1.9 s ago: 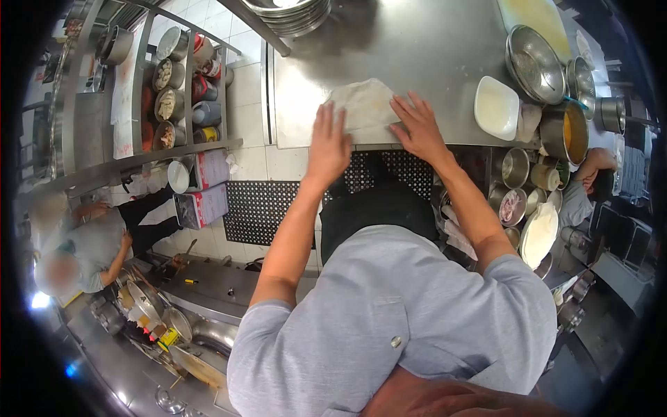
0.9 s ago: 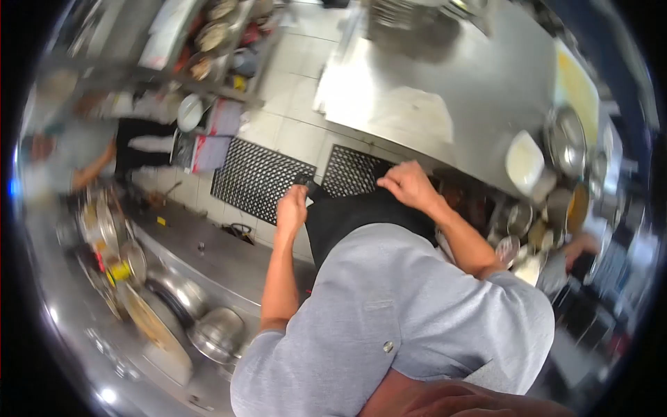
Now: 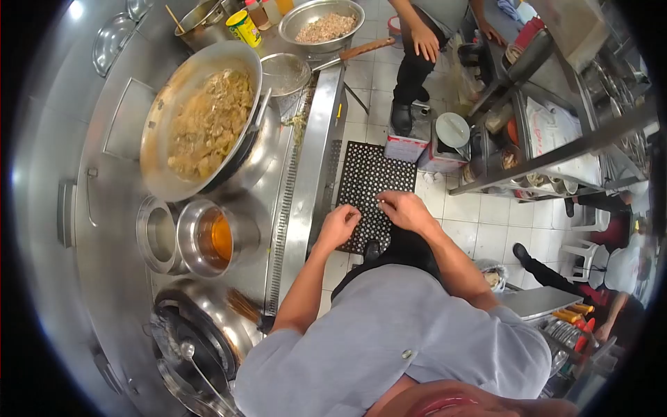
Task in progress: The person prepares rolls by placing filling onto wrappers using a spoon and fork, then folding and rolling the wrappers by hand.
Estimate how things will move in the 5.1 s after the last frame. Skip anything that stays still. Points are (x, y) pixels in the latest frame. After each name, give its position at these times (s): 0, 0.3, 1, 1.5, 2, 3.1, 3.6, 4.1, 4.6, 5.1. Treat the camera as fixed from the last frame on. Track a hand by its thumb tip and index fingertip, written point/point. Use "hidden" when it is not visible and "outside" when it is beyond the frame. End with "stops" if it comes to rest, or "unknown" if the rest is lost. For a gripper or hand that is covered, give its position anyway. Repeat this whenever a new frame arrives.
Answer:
metal spoon: hidden hidden (334, 31) (327, 24) (326, 19) (335, 29) (332, 37) (333, 27) (348, 32) (350, 19)
metal fork: hidden hidden (332, 31) (311, 38) (326, 38) (310, 45) (311, 44) (295, 52) (302, 64) (302, 54)
scoop of minced meat filling: hidden hidden hidden hidden hidden hidden hidden (317, 30) (325, 25) (333, 19)
left hand: (358, 216)/(356, 214) (354, 130)/(358, 132) (341, 33)/(346, 34) (318, 41)/(323, 41) (325, 29)/(337, 35) (313, 49)/(312, 51) (313, 47)/(313, 50) (300, 53)/(300, 55) (305, 66)/(306, 69) (304, 59)/(306, 60)
right hand: (382, 203)/(381, 198) (363, 44)/(369, 47) (348, 35)/(342, 27) (337, 28)/(333, 31) (326, 21)/(324, 28) (345, 24)/(341, 29) (340, 34)/(333, 37) (342, 22)/(334, 27) (353, 29)/(345, 34) (362, 15)/(354, 19)

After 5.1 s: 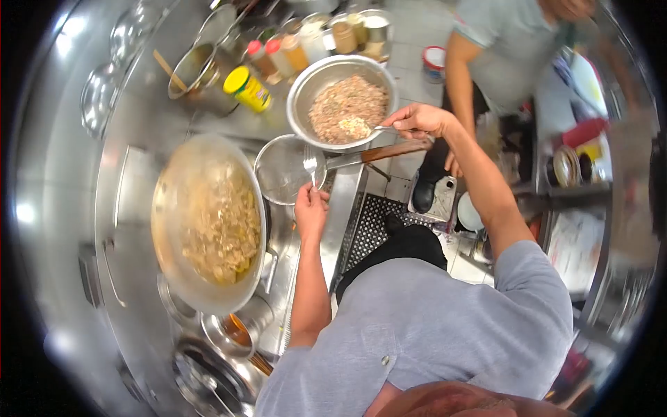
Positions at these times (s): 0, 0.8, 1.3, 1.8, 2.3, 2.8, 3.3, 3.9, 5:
metal spoon: (377, 128) outside outside outside outside outside outside outside outside
metal fork: (313, 176) (444, 361) outside outside outside outside outside outside outside
scoop of minced meat filling: (354, 127) outside outside outside stops
left hand: (315, 189)/(318, 184) (437, 362)/(441, 357) outside outside outside stops
right hand: (394, 126)/(382, 127) outside outside outside outside outside outside outside outside

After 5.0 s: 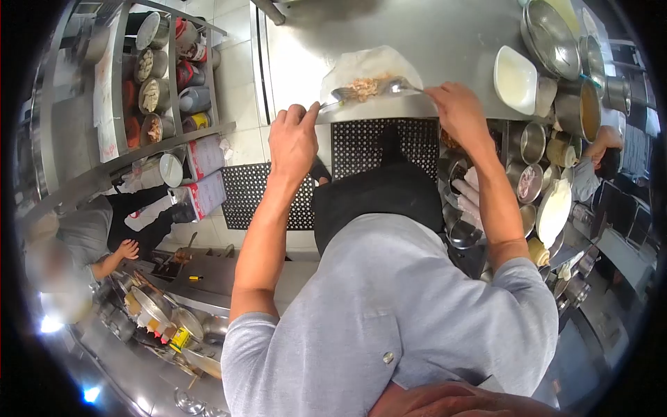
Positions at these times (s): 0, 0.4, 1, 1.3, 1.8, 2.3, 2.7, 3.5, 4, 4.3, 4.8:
metal spoon: (414, 90) (415, 94) (429, 90) (432, 95) (433, 92) (400, 105) (410, 94) (416, 88) (424, 84) (423, 84) (422, 97)
metal fork: (329, 103) (344, 98) (358, 87) (362, 84) (356, 87) (327, 101) (325, 104) (331, 104) (342, 99) stops
scoop of minced meat filling: (367, 89) (370, 85) (379, 85) (381, 85) (379, 87) (373, 87) (372, 86) (369, 87) (378, 84) stops
left hand: (309, 124)/(317, 105) (325, 117)/(336, 98) (339, 103)/(350, 86) (342, 100)/(355, 85) (336, 105)/(348, 88) (304, 122)/(314, 107) (302, 127)/(311, 109) (310, 123)/(320, 107) (320, 119)/(331, 101) stops
right hand: (439, 104)/(427, 94) (442, 106)/(429, 96) (454, 105)/(447, 101) (456, 105)/(448, 100) (455, 105)/(448, 101) (427, 116)/(416, 109) (433, 103)/(421, 95) (445, 100)/(431, 90) (447, 98)/(436, 89) (444, 95)/(437, 90) (450, 109)/(439, 104)

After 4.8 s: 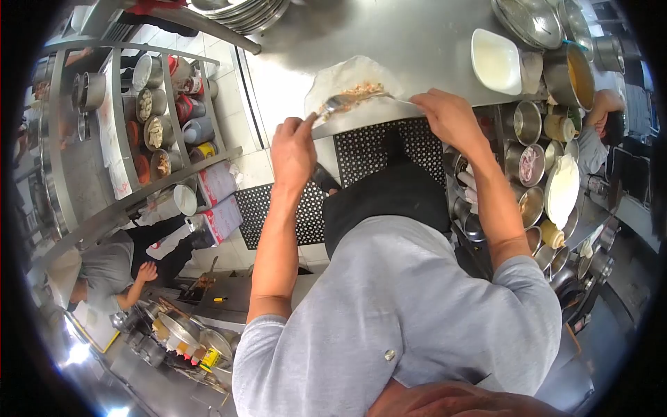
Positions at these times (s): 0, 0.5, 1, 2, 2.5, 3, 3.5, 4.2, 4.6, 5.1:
metal spoon: (397, 99) (376, 102) (393, 100) (437, 55) stops
metal fork: (321, 114) (302, 127) (304, 127) (436, 58) stops
left hand: (306, 134)/(314, 116) (288, 148)/(292, 133) (291, 148)/(295, 132) (434, 70)/(429, 68) (304, 113)/(296, 109) (308, 116)/(301, 121) (316, 113)/(304, 106) (322, 117)/(322, 103) (328, 120)/(329, 103) (328, 128)/(329, 118)
right hand: (426, 106)/(416, 103) (397, 105)/(390, 103) (411, 100)/(403, 97) (448, 74)/(446, 67) (402, 83)/(407, 82) (391, 83)/(396, 79) (374, 91)/(374, 85) (377, 98)/(372, 89) (379, 103)/(370, 89) (384, 106)/(383, 101)

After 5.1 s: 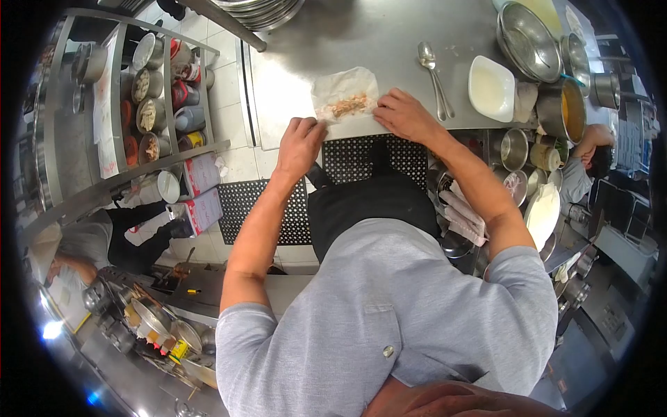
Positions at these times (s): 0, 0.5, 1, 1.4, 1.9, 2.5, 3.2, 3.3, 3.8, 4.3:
left hand: (321, 135)/(324, 125) (326, 133)/(328, 123) (331, 115)/(332, 109) (330, 101)/(327, 100) (327, 102)/(327, 92) (332, 112)/(335, 100) (336, 114)/(336, 97) (319, 114)/(312, 96) (326, 117)/(319, 97) (327, 115)/(316, 97)
right hand: (379, 119)/(378, 115) (375, 113)/(376, 110) (371, 96)/(375, 94) (368, 104)/(370, 95) (366, 93)/(364, 90) (367, 105)/(366, 93) (367, 102)/(370, 96) (366, 103)/(367, 95) (365, 104)/(362, 97) (365, 106)/(359, 96)

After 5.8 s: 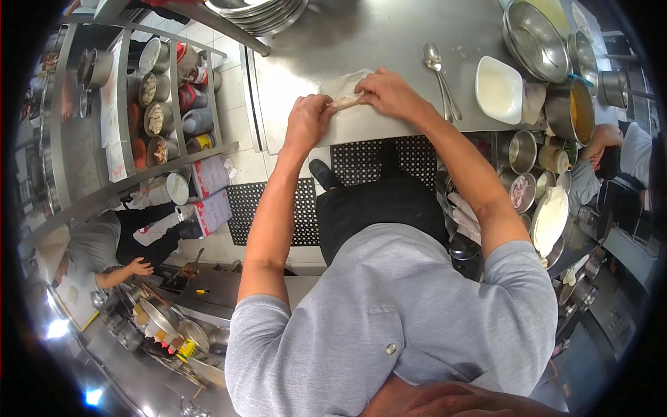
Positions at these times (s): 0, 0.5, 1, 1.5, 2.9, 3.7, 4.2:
left hand: (331, 110)/(330, 104) (335, 114)/(335, 105) (335, 106)/(334, 100) (334, 104)/(333, 94) (340, 102)/(340, 89) (325, 103)/(328, 88) (322, 110)/(321, 95)
right hand: (362, 99)/(361, 96) (378, 104)/(372, 93) (374, 90)/(372, 88) (367, 99)/(363, 94) (357, 98)/(353, 88) (500, 103)/(497, 92) (369, 99)/(344, 85)

